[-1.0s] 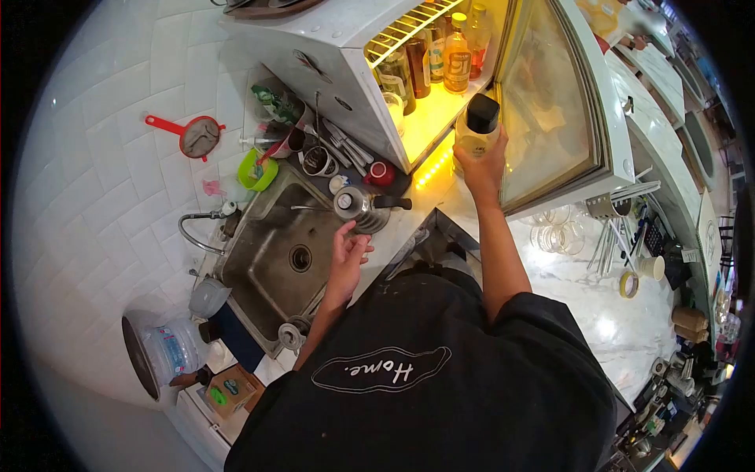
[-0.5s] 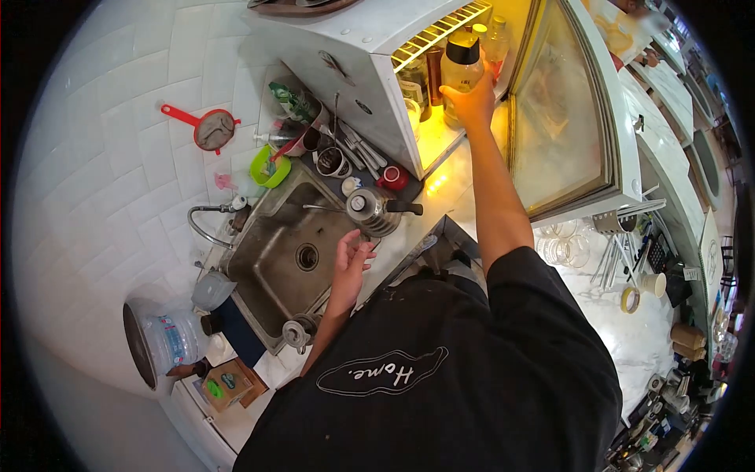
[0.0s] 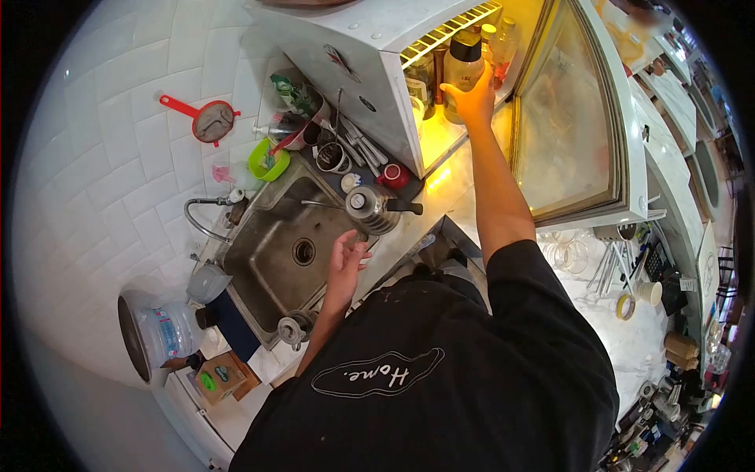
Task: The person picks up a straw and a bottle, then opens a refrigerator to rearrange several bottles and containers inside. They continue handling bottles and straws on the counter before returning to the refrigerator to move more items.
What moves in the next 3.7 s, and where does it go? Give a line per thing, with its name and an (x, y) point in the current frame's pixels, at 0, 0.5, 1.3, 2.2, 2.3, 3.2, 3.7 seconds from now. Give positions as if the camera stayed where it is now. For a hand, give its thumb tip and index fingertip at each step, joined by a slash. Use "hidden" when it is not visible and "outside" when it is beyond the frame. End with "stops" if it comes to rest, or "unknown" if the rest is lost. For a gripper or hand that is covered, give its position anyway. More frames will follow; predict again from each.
glass refrigerator door: (573, 120) (573, 120) (571, 146) (504, 111) (497, 108) (486, 93) (488, 93)
left hand: (359, 245)/(356, 232) (371, 243)/(368, 230) (408, 251)/(407, 237) (373, 248)/(373, 232) (372, 247)/(373, 233) (369, 251)/(371, 237) (365, 262)/(366, 248)
right hand: (441, 85)/(485, 61) (470, 150)/(496, 134) (533, 227)/(555, 212) (464, 197)/(487, 175) (457, 192)/(480, 170) (425, 168)/(446, 155) (427, 173)/(447, 159)

